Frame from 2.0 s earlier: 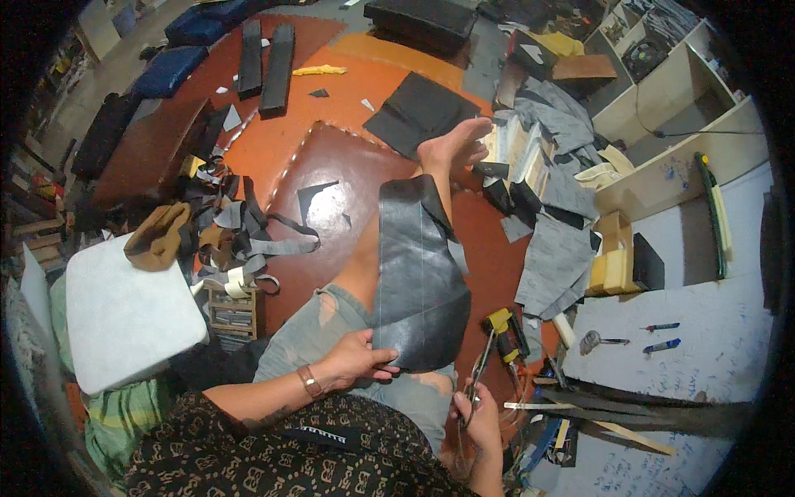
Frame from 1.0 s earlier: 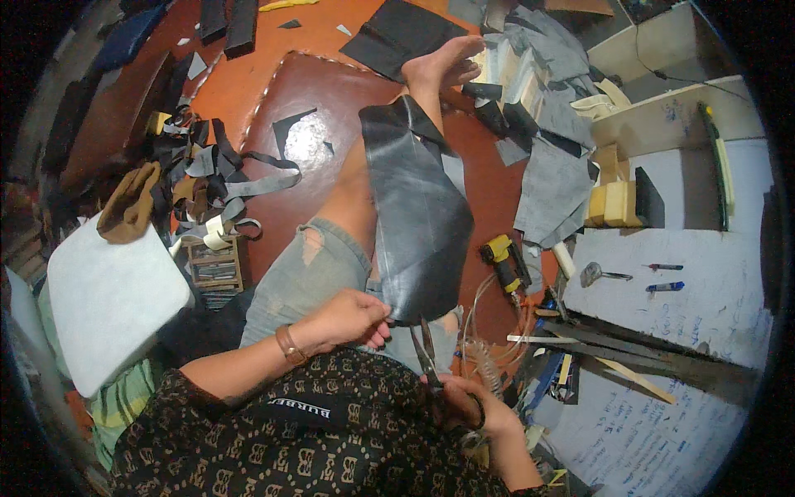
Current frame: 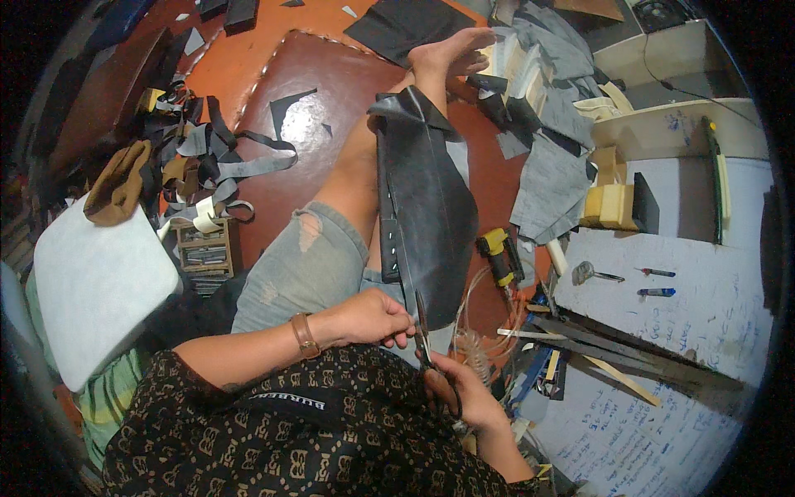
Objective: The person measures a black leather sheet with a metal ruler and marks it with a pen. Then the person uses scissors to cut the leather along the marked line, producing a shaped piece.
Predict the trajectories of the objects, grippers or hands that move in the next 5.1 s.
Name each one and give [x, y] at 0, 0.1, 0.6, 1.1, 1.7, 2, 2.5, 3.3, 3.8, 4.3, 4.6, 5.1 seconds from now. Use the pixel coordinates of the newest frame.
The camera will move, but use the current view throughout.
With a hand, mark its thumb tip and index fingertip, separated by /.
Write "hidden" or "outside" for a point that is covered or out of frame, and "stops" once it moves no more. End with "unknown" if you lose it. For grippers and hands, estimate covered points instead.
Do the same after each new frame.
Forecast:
metal scissors: [426, 350] [426, 350] [428, 351] [427, 347] [427, 349] [428, 349] [427, 351] [425, 344] [421, 328] [414, 322] [408, 308] [402, 303]
left hand: [412, 322]/[412, 336] [412, 321]/[412, 336] [413, 321]/[414, 335] [414, 322]/[413, 336] [412, 322]/[413, 336] [413, 321]/[413, 336] [412, 322]/[411, 337] [412, 309]/[407, 326] [409, 313]/[406, 329] [404, 314]/[397, 330] [397, 313]/[388, 327] [386, 313]/[380, 327]
right hand: [424, 376]/[414, 356] [425, 377]/[414, 358] [427, 379]/[416, 358] [426, 379]/[418, 358] [429, 374]/[415, 355] [429, 375]/[416, 357] [420, 379]/[417, 360] [418, 369]/[414, 353] [413, 349]/[402, 338] [405, 348]/[398, 340] [396, 327]/[392, 327] [389, 324]/[385, 326]

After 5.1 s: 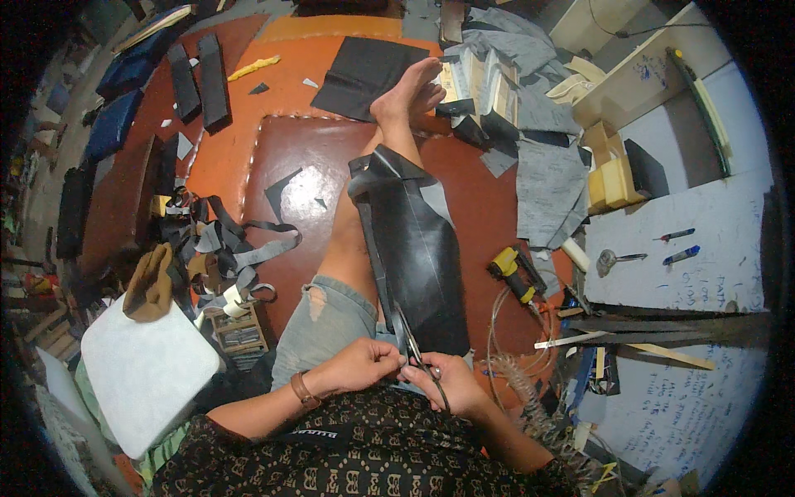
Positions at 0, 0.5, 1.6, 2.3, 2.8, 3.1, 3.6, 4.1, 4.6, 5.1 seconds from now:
metal scissors: [414, 349] [405, 335] [398, 325] [396, 315] [396, 317] [397, 314] [399, 315] [477, 331] [471, 329] [479, 318]
thin black leather strip: hidden hidden [382, 334] [381, 333] [380, 342] [319, 225] [301, 231] stops
left hand: [402, 361]/[400, 373] [395, 360]/[390, 373] [391, 363]/[376, 378] [390, 362]/[377, 377] [379, 343]/[374, 356] [368, 269]/[372, 276] [379, 268]/[380, 273] [380, 267]/[379, 279] [374, 179]/[358, 195] [369, 166]/[367, 168]
right hand: [403, 370]/[405, 372] [395, 348]/[396, 359] [384, 337]/[388, 346] [382, 324]/[388, 335] [384, 325]/[387, 334] [384, 323]/[389, 332] [386, 328]/[392, 334] [443, 352]/[474, 315] [453, 342]/[477, 314] [453, 329]/[477, 312]

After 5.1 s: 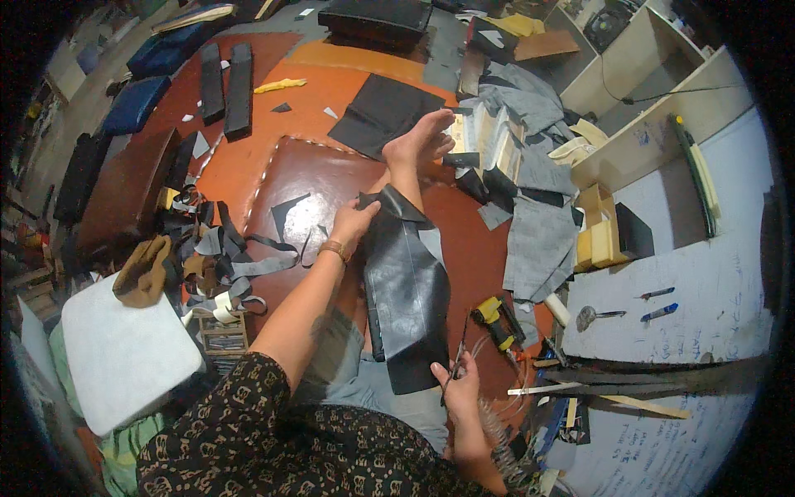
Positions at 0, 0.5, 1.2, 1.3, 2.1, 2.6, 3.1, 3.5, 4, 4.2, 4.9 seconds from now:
black leather sheet: [405, 286] [406, 266] [390, 288] [371, 312] [362, 340] [364, 340] [362, 339] [359, 339] [360, 346] stops
metal scissors: [458, 358] [460, 344] [496, 353] [513, 351] [475, 424] [449, 427] [436, 417] [429, 415] stops
left hand: [376, 204]/[373, 204] [383, 168]/[380, 167] [318, 220]/[319, 234] [271, 270]/[274, 278] [388, 404]/[381, 415] [382, 398]/[377, 409] [379, 397]/[375, 406] [347, 381]/[343, 390] [263, 326]/[266, 327] [259, 314]/[265, 314] [256, 319]/[260, 323]
right hand: [433, 365]/[457, 353] [441, 345]/[470, 327] [471, 362]/[486, 344] [486, 365]/[503, 341] [473, 454]/[475, 414] [464, 451]/[454, 430] [445, 438]/[433, 419] [440, 437]/[429, 417] [434, 437]/[422, 416] stops

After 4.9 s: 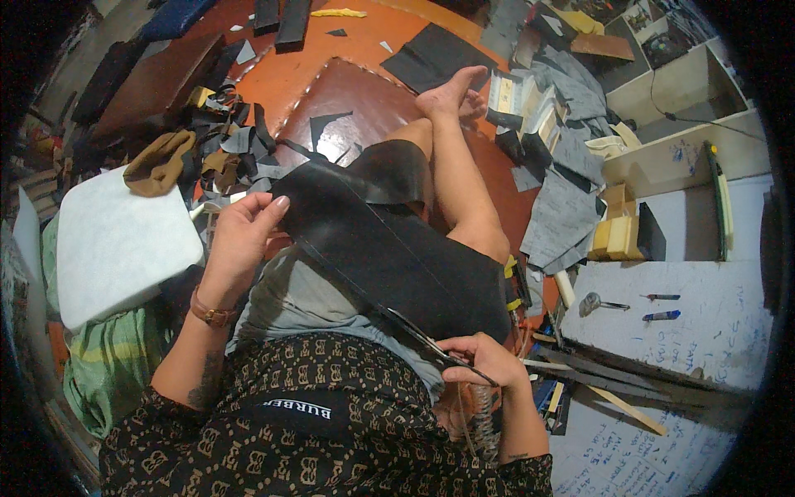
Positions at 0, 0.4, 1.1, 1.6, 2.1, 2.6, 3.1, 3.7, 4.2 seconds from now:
metal scissors: [437, 350] [439, 349] [439, 348] [443, 353] [439, 346] [419, 336] [420, 338] [423, 335] [414, 329]
left hand: [284, 201]/[285, 208] [285, 199]/[286, 207] [296, 232]/[303, 247] [403, 316]/[393, 332] [400, 320]/[394, 335] [400, 327]/[395, 340] [402, 327]/[395, 341] [401, 330]/[393, 342] [404, 334]/[393, 347]
right hand: [440, 378]/[430, 349] [439, 377]/[432, 350] [438, 379]/[435, 346] [439, 378]/[433, 347] [439, 374]/[430, 343] [424, 364]/[410, 336] [421, 363]/[411, 334] [421, 366]/[415, 336] [413, 356]/[401, 325]

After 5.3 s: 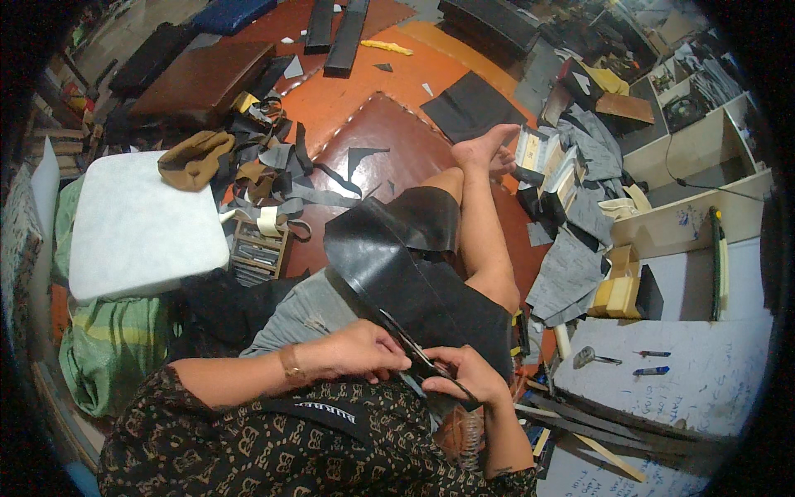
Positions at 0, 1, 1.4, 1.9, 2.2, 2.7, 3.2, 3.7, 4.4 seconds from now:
metal scissors: [424, 359] [425, 362] [428, 359] [424, 351] [422, 350] [425, 350] [427, 352] [418, 345] [415, 338]
left hand: [411, 358]/[399, 362] [397, 336]/[392, 344] [406, 339]/[399, 350] [408, 345]/[399, 354] [407, 346]/[399, 356] [408, 348]/[399, 359] [399, 326]/[393, 343] [400, 335]/[393, 349] [400, 339]/[393, 352]
right hand: [421, 388]/[417, 360] [418, 389]/[417, 359] [420, 387]/[417, 355] [420, 382]/[415, 346] [418, 382]/[415, 345] [419, 379]/[416, 348] [419, 377]/[415, 349] [417, 376]/[409, 343] [415, 369]/[409, 336]

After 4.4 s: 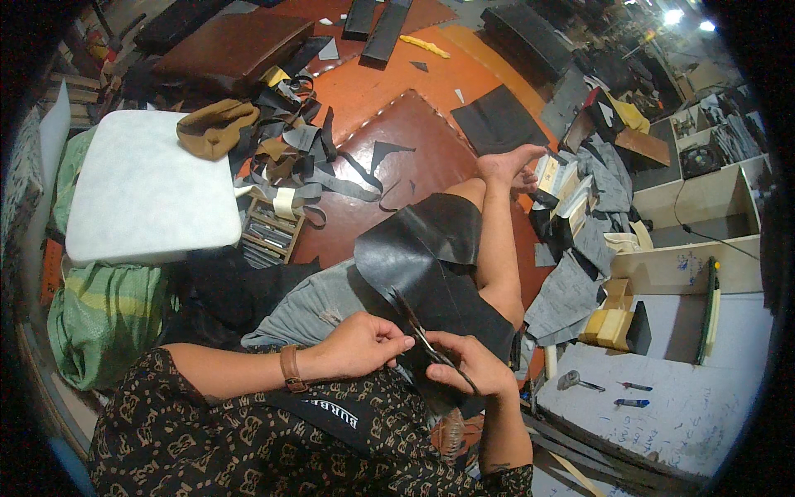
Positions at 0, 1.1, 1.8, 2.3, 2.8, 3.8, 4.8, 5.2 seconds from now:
black leather sheet: [426, 276] [429, 276] [430, 294] [438, 299] [439, 295] stops
metal scissors: [426, 343] [435, 356] [511, 389] [524, 411] [438, 386] [437, 370] [433, 368] [431, 367]
left hand: [413, 342]/[402, 354] [401, 310]/[391, 318] [401, 304]/[393, 321] [407, 348]/[395, 353] [410, 361]/[399, 359] [413, 367]/[402, 364] stops
right hand: [424, 373]/[419, 340] [441, 384]/[434, 356] [513, 379]/[512, 372] [504, 413]/[520, 404] [434, 411]/[434, 381] [430, 393]/[428, 364] [425, 389]/[424, 366] [423, 389]/[421, 366]

